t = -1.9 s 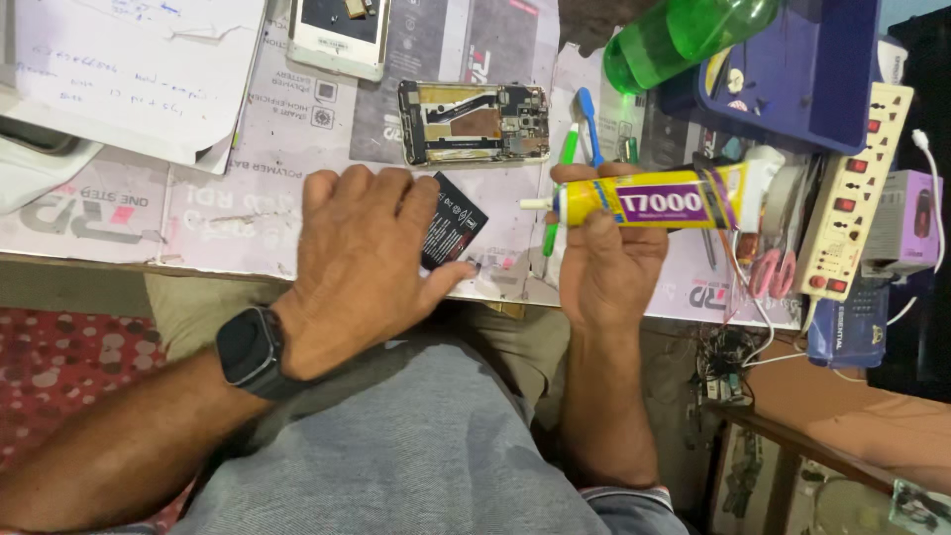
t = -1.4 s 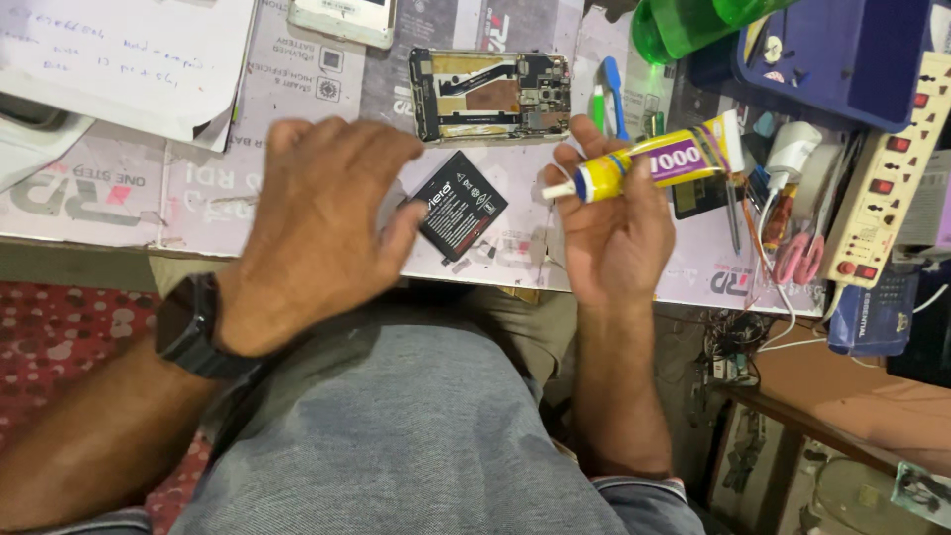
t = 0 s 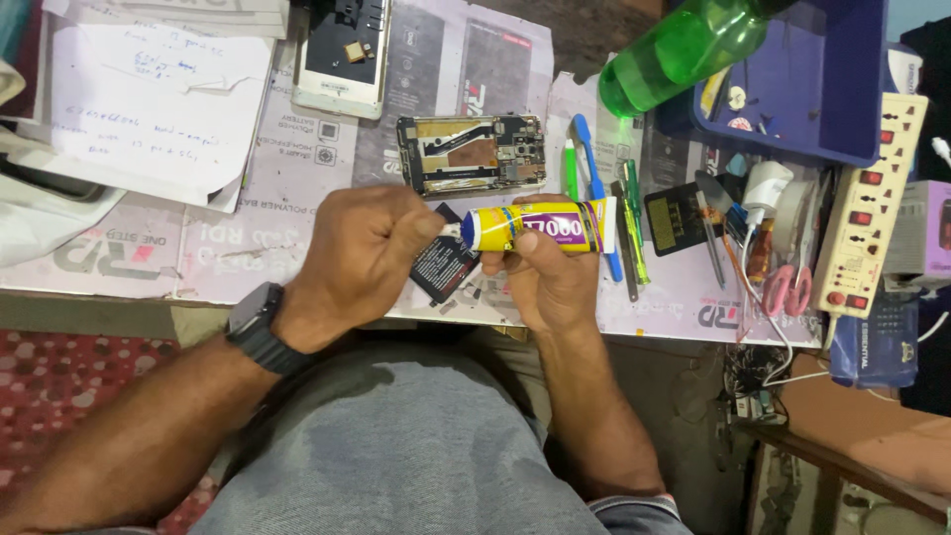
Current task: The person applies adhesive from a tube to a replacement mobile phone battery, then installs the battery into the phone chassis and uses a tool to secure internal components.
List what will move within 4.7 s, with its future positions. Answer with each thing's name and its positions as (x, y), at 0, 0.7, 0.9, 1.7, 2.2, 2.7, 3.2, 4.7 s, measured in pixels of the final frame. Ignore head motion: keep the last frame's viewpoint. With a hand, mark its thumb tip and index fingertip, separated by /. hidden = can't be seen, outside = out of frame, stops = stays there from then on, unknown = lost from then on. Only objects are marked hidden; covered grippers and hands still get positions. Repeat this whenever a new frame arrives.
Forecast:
yellow T7000 glue tube: (541, 227) (543, 227) (566, 223) (659, 245) (562, 257) (523, 255) (517, 250) (511, 252)
small white glue cap: (450, 230) (443, 229) (450, 213) hidden hidden (543, 207) stops
black Riviera phone battery: (443, 265) (443, 265) (443, 265) (443, 265) (443, 265) (418, 253) stops
left hand: (445, 213)/(426, 235) (464, 243)/(438, 233) (465, 226)/(445, 229) (519, 242)/(567, 211) (432, 303)/(388, 208) (403, 281)/(377, 191) (408, 280)/(353, 174) (416, 281)/(338, 163)
right hand: (524, 239)/(521, 206) (535, 234)/(524, 209) (563, 230)/(555, 208) (667, 266)/(667, 228) (532, 269)/(562, 226) (495, 260)/(515, 234) (492, 254)/(511, 233) (484, 256)/(503, 235)

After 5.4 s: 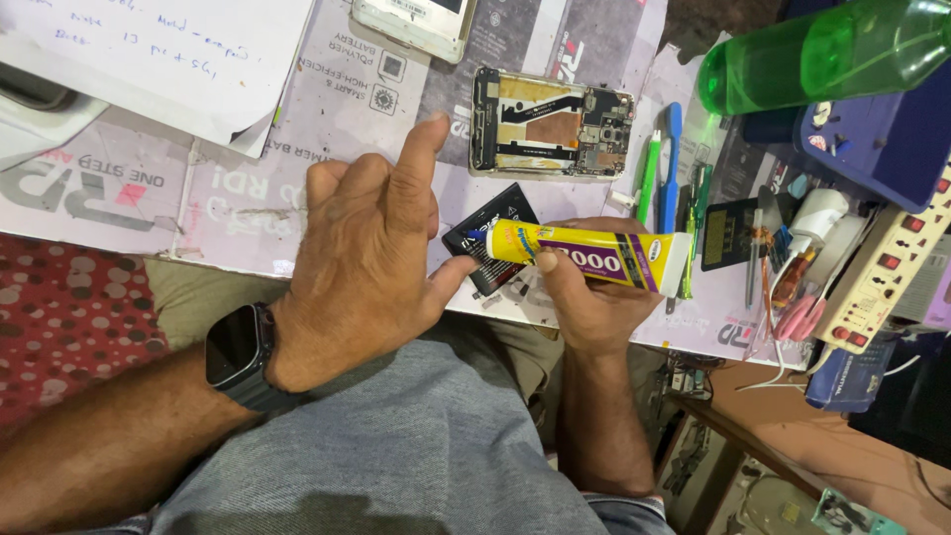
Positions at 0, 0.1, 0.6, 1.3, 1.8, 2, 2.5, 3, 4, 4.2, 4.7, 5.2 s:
yellow T7000 glue tube: (582, 251) (596, 252) (610, 261) (591, 248) (581, 253) (593, 245) (584, 250) (596, 245) (611, 229) (609, 232) (623, 227) (624, 226)
left hand: (469, 267)/(428, 118) (472, 268)/(435, 122) (470, 284)/(437, 214) (473, 283)/(435, 231) (476, 281)/(434, 168) (474, 283)/(430, 153) (474, 281)/(425, 139) (477, 283)/(430, 141) stops
right hand: (549, 250)/(577, 228) (564, 249)/(588, 228) (575, 258)/(599, 231) (553, 243)/(583, 225) (545, 249)/(580, 229) (557, 241)/(585, 224) (551, 248)/(581, 226) (564, 240)/(597, 223) (581, 227)/(615, 212) (581, 226)/(611, 211) (597, 218)/(619, 208) (597, 219)/(624, 210)

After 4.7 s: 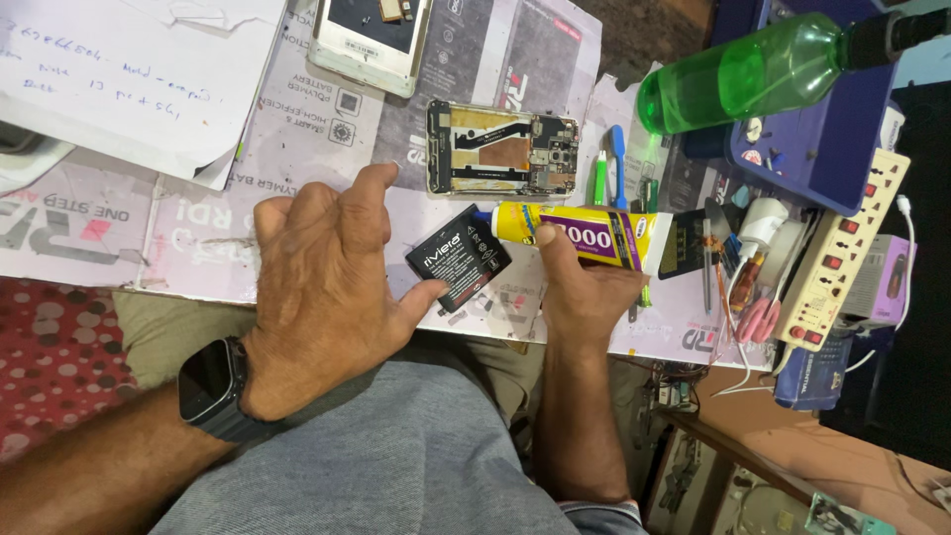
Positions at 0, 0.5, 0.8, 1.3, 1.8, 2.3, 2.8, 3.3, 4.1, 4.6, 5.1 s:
yellow T7000 glue tube: (578, 233) (580, 232) (616, 245) (569, 309) (560, 310) (571, 302) (571, 299) (563, 304) (577, 295) (588, 288) (579, 295)
left hand: (439, 297)/(388, 167) (438, 295)/(389, 167) (436, 292)/(388, 166) (436, 275)/(391, 158) (436, 274)/(393, 161) (439, 276)/(395, 163) (436, 278)/(392, 162) stops
right hand: (553, 226)/(573, 216) (555, 227)/(578, 218) (599, 239)/(627, 227) (545, 307)/(578, 285) (533, 306)/(560, 286) (544, 300)/(574, 279) (544, 298)/(574, 278) (536, 304)/(567, 283) (553, 296)/(580, 276) (563, 282)/(588, 264) (553, 294)/(581, 275)

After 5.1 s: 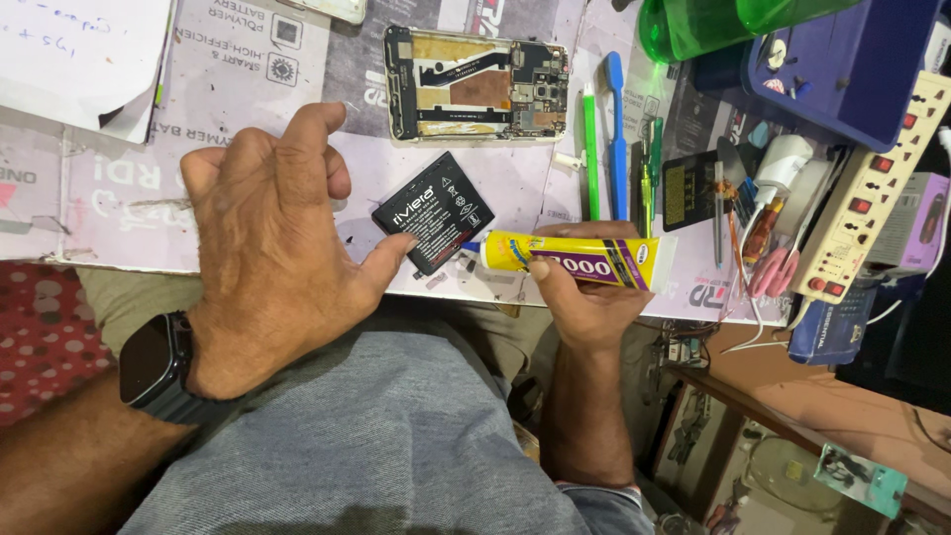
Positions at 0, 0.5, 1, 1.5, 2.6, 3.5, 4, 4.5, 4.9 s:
yellow T7000 glue tube: (572, 257) (593, 242) (614, 252) (707, 267) (758, 297) (606, 249) (588, 228) stops
small white glue cap: (566, 160) (566, 160) (566, 160) (566, 160) hidden (499, 268) (507, 239) stops
black Riviera phone battery: (432, 213) (430, 218) (428, 218) (437, 227) (462, 284) stops
left hand: (404, 248)/(337, 112) (399, 254)/(335, 116) (401, 256)/(331, 117) (401, 262)/(350, 129) (602, 174)/(601, 171) (532, 326)/(539, 290) (535, 281)/(562, 249) (548, 284)/(570, 255) (548, 281)/(569, 257)
right hand: (543, 258)/(573, 236) (564, 237)/(589, 220) (589, 250)/(626, 231) (723, 295)/(719, 251) (759, 320)/(764, 277) (633, 271)/(593, 225) (617, 242)/(576, 207) stops

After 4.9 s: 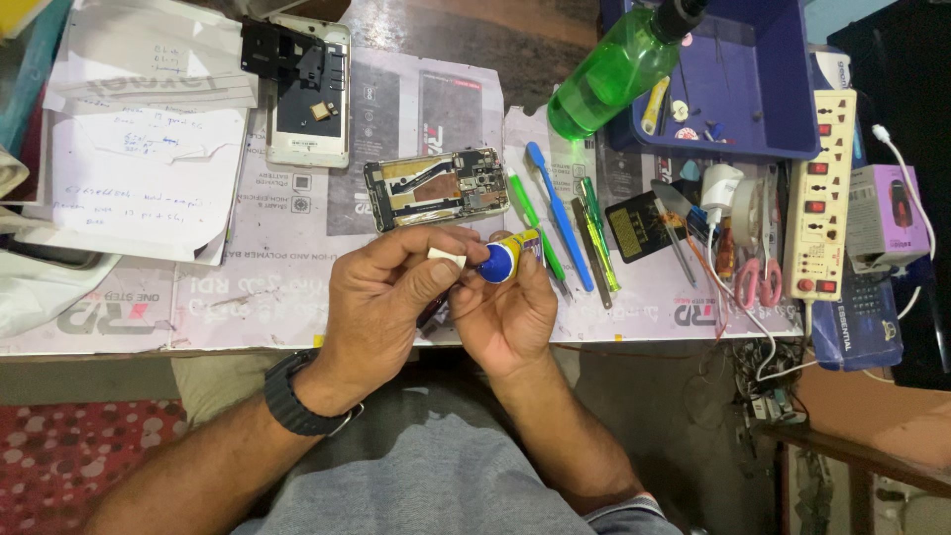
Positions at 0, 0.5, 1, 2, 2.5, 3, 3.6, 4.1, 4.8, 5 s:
yellow T7000 glue tube: (511, 251) (510, 253) (527, 256) (554, 288) (545, 284) (535, 290) (528, 275) (652, 229) (654, 237) (654, 237)
small white glue cap: (446, 257) (446, 256) (441, 252) (456, 264) (461, 272) (445, 278) (426, 286) (556, 289) (692, 293) (692, 293)
black Riviera phone battery: (432, 311) (432, 311) (432, 311) (432, 311) (432, 311) (432, 311) (432, 311) (432, 311) (418, 283) (420, 281)
left hand: (450, 265)/(466, 251) (452, 265)/(465, 249) (447, 265)/(458, 243) (468, 270)/(454, 273) (467, 264)/(450, 276) (449, 272)/(443, 283) (458, 315)/(441, 264) (419, 254)/(399, 233) (392, 314)/(379, 286) (400, 309)/(382, 286)
right hand: (532, 252)/(500, 238) (531, 255)/(501, 241) (537, 260)/(514, 236) (512, 290)/(540, 257) (511, 291)/(533, 259) (495, 298)/(518, 267) (499, 290)/(517, 251) (655, 242)/(671, 228) (455, 278)/(448, 243) (446, 284)/(441, 246)

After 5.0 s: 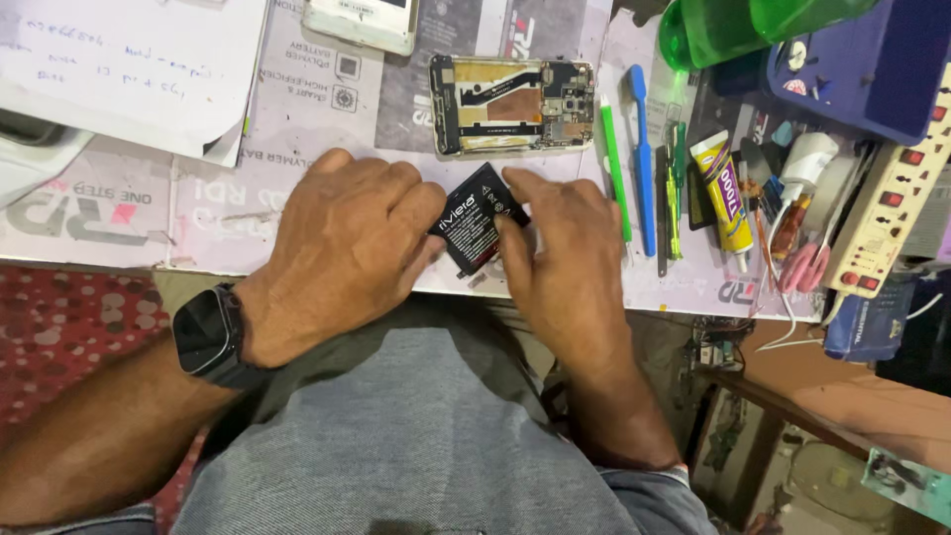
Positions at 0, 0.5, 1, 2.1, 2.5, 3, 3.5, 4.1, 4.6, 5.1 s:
black Riviera phone battery: (478, 218) (491, 223) (519, 197) (472, 223) (551, 213) (735, 230) (778, 241) (677, 228) (527, 202) (662, 226)
open phone chassis: (513, 104) (513, 104) (513, 104) (513, 104) (513, 104) (554, 117) (535, 127) (520, 154) (492, 131) (508, 152)
left hand: (441, 245)/(426, 214) (433, 234)/(431, 195) (440, 201)/(416, 165) (441, 217)/(441, 210) (459, 211)/(447, 174) (514, 157)/(522, 56) (538, 141)/(497, 81) (497, 128)/(524, 130) (439, 116)/(501, 119) (395, 84)/(519, 96)
right hand: (503, 224)/(513, 175) (531, 209)/(540, 163) (562, 207)/(596, 152) (507, 254)/(558, 185) (559, 221)/(564, 212) (705, 247)/(687, 216) (728, 256)/(707, 226) (657, 240)/(647, 216) (555, 225)/(550, 197) (663, 240)/(676, 219)

